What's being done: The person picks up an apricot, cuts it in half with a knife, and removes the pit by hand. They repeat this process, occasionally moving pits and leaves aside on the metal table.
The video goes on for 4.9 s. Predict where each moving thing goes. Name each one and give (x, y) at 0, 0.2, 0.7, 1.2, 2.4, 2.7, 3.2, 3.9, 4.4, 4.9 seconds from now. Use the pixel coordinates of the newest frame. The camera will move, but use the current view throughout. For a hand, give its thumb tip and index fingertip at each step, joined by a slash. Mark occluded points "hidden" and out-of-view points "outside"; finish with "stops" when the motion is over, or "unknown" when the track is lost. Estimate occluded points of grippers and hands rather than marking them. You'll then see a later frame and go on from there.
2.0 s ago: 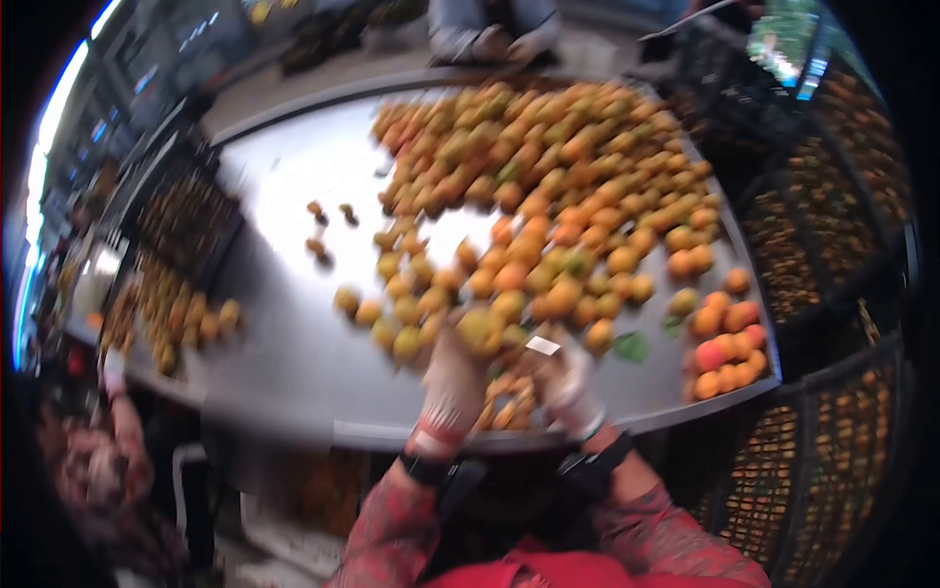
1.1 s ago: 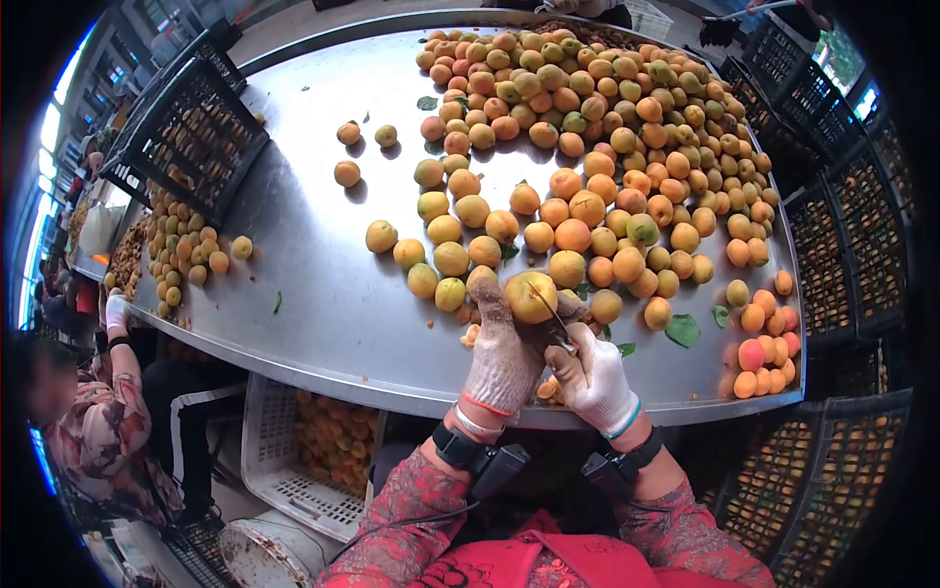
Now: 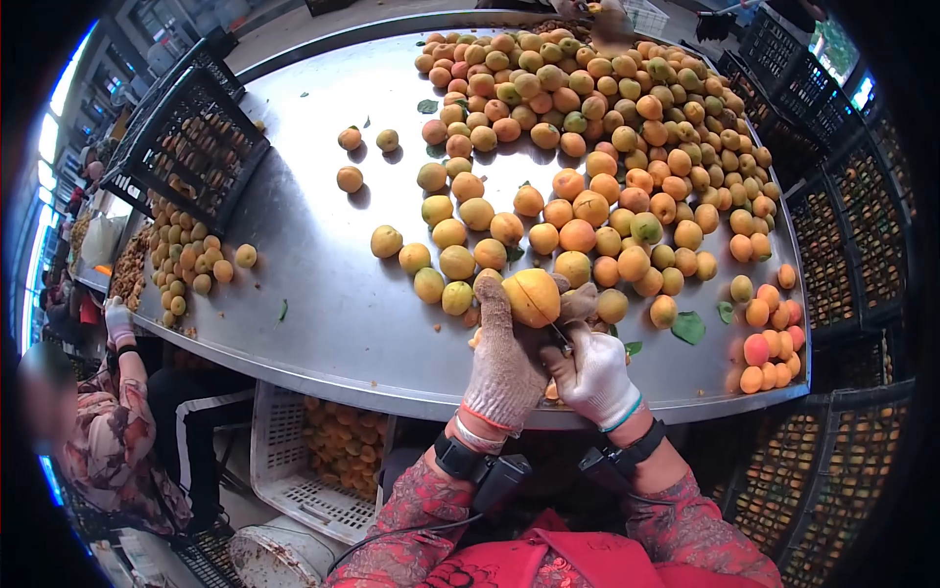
left hand: (476, 280)/(568, 280) (473, 280)/(547, 278) (524, 296)/(530, 260) (513, 302)/(551, 302) (544, 323)/(557, 311) (540, 311)/(553, 304) (506, 289)/(557, 285) (524, 297)/(558, 284) (519, 292)/(557, 287) (553, 333)/(547, 276)
right hand: (541, 350)/(557, 334) (540, 350)/(560, 336) (552, 354)/(555, 341) (540, 351)/(553, 324) (535, 349)/(548, 344) (548, 352)/(553, 338) (545, 341)/(564, 341) (551, 345)/(561, 340) (553, 349)/(563, 341) (562, 354)/(559, 330)

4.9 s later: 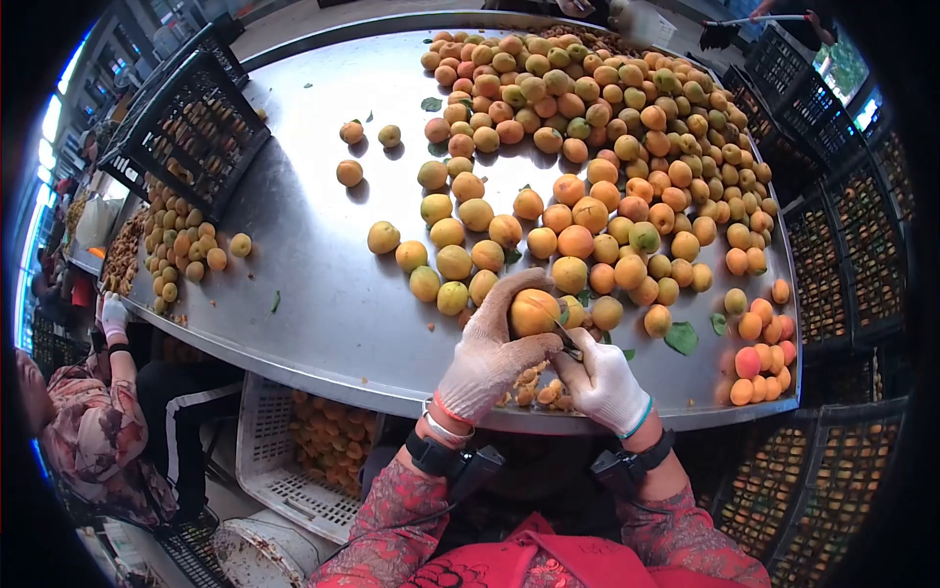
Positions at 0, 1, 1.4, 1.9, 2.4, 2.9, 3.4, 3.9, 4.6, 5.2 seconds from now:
red-handled knife with curved blade: (566, 338) (549, 340) (543, 345) (561, 350) (593, 341) (593, 332) (695, 336) (703, 349) (675, 328) (651, 337)
yellow-orange apricot: (535, 313) (534, 325) (532, 330) (540, 329) (565, 323) (519, 302) (576, 349) (576, 363) (578, 369) (591, 375)
left hand: (550, 337)/(546, 280) (548, 330)/(540, 298) (536, 345)/(542, 302) (554, 350)/(544, 304) (566, 349)/(559, 300) (524, 303)/(522, 276) (592, 372)/(581, 319) (604, 378)/(584, 334) (606, 382)/(593, 345) (613, 390)/(609, 354)
right hand: (557, 358)/(555, 334) (532, 365)/(546, 348) (537, 374)/(530, 349) (539, 366)/(564, 305) (567, 349)/(571, 300) (569, 333)/(575, 296) (731, 294)/(723, 271) (691, 322)/(697, 294) (704, 295)/(683, 297) (688, 286)/(677, 312)

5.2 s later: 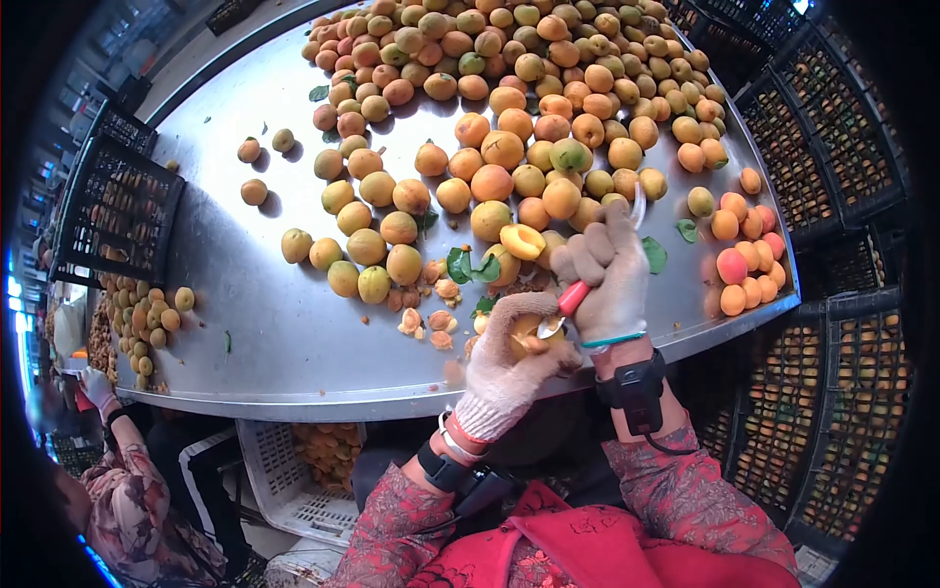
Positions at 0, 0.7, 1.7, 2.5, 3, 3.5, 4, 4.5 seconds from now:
red-handled knife with curved blade: (595, 272) (522, 241) (666, 261) (586, 263) (629, 243) (578, 275) (519, 307) (490, 298)
yellow-orange apricot: (532, 334) (473, 311) (307, 458) hidden hidden hidden hidden hidden
red-blushed orange apricot: (491, 184) (491, 184) (491, 184) (494, 184) (520, 229) (519, 289) (499, 310) (485, 316)
left hand: (562, 345)/(548, 304) (486, 308)/(480, 300) (319, 454)/(316, 438) (512, 197)/(494, 172) (541, 258)/(512, 203) (550, 327)/(508, 253) (519, 337)/(492, 281) (508, 332)/(477, 295)
right hand: (626, 199)/(619, 234) (526, 262)/(525, 236) (656, 215)/(641, 202) (582, 287)/(585, 255) (621, 244)/(598, 233) (567, 280)/(549, 254) (509, 324)/(502, 274) (483, 333)/(488, 285)

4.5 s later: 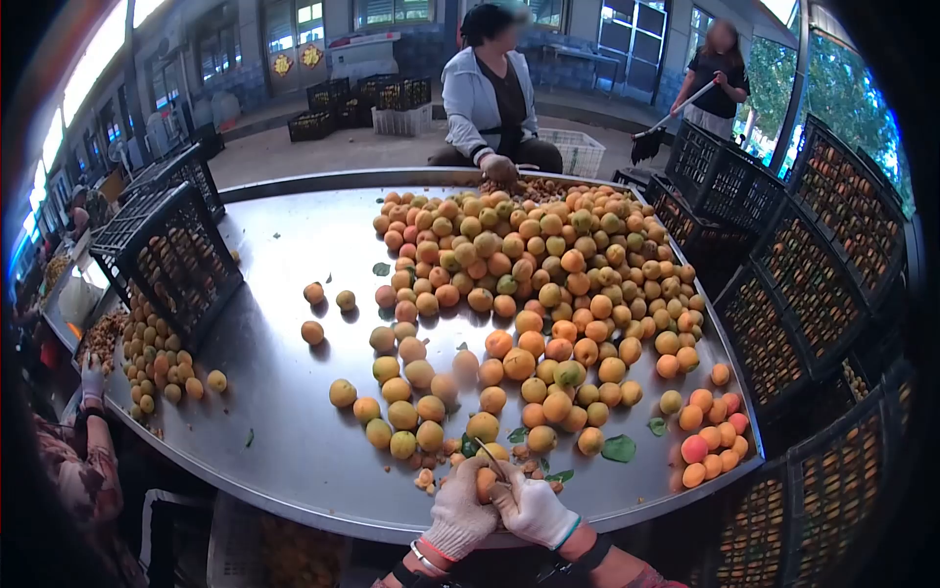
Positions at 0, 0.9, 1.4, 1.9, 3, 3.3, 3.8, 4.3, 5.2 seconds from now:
red-blushed orange apricot: (486, 482) (479, 467) (464, 461) (455, 454) (461, 450) (465, 452) (470, 455) (471, 452) (475, 459)
left hand: (504, 493)/(487, 466) (490, 486)/(477, 446) (474, 487)/(463, 438) (468, 476)/(453, 431) (433, 445)/(467, 435) (434, 444)/(471, 438) (436, 442)/(471, 433) (436, 440)/(480, 432) (477, 463)/(474, 441)
right hand: (489, 489)/(497, 459) (499, 474)/(503, 460) (497, 490)/(500, 477) (486, 500)/(496, 488) (478, 490)/(494, 485) (481, 492)/(492, 482) stops

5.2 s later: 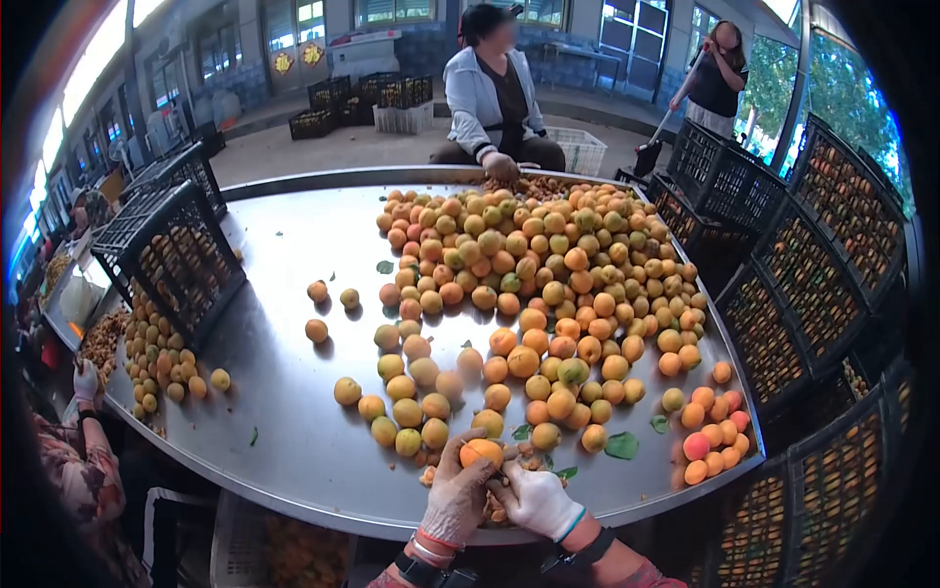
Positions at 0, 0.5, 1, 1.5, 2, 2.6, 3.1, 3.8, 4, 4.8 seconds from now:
red-handled knife with curved blade: (499, 472) (492, 479) (507, 480) (529, 459) (546, 456) (539, 460) (539, 466) (594, 449) (599, 449) (575, 448)
red-blushed orange apricot: (480, 456) (474, 457) (481, 461) (489, 461) (497, 461) (492, 463) (496, 463) (500, 479) (504, 482) (507, 489)
left hand: (483, 459)/(479, 437) (478, 455)/(476, 437) (488, 467)/(484, 441) (479, 471)/(491, 438) (497, 465)/(499, 444) (488, 464)/(488, 442) (505, 477)/(491, 440) (508, 484)/(504, 456) (509, 489)/(502, 454) (514, 493)/(509, 462)
right hand: (489, 487)/(501, 474) (481, 491)/(478, 484) (489, 491)/(504, 446) (520, 465)/(510, 445) (534, 458)/(522, 432) (518, 460)/(516, 455) (523, 461)/(516, 455) (598, 421)/(585, 410) (596, 428)/(598, 399) (563, 430)/(557, 411)

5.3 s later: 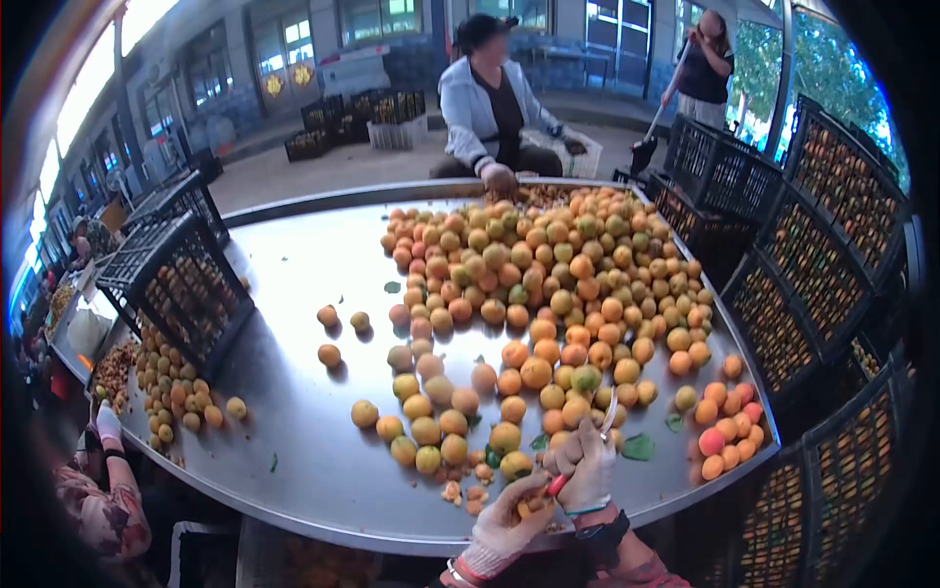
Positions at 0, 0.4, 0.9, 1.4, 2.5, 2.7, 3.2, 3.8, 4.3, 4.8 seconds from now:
red-handled knife with curved blade: (582, 456) (597, 453) (550, 484) (571, 472) (640, 451) (647, 445) (678, 434) (664, 448) (562, 462) (535, 475)
red-blushed orange apricot: (535, 504) (526, 500) (530, 488) (532, 494) outside hidden hidden hidden hidden hidden
greenish-yellow apricot: (515, 466) (515, 466) (515, 466) (515, 466) (515, 466) (515, 466) (532, 462) (551, 456) (511, 468) (515, 483)
left hand: (547, 510)/(540, 481) (524, 495)/(527, 480) (523, 484)/(528, 477) (495, 469)/(528, 474) (320, 566)/(316, 557) (382, 525)/(380, 513) (594, 423)/(573, 394) (588, 463)/(578, 440) (536, 485)/(516, 450) (521, 500)/(512, 463)
right hand: (589, 420)/(587, 435) (607, 416)/(602, 431) (529, 496)/(531, 471) (547, 487)/(544, 464) (624, 432)/(624, 424) (628, 432)/(630, 425) (667, 425)/(663, 415) (676, 414)/(660, 414) (562, 462)/(544, 442) (527, 487)/(527, 459)

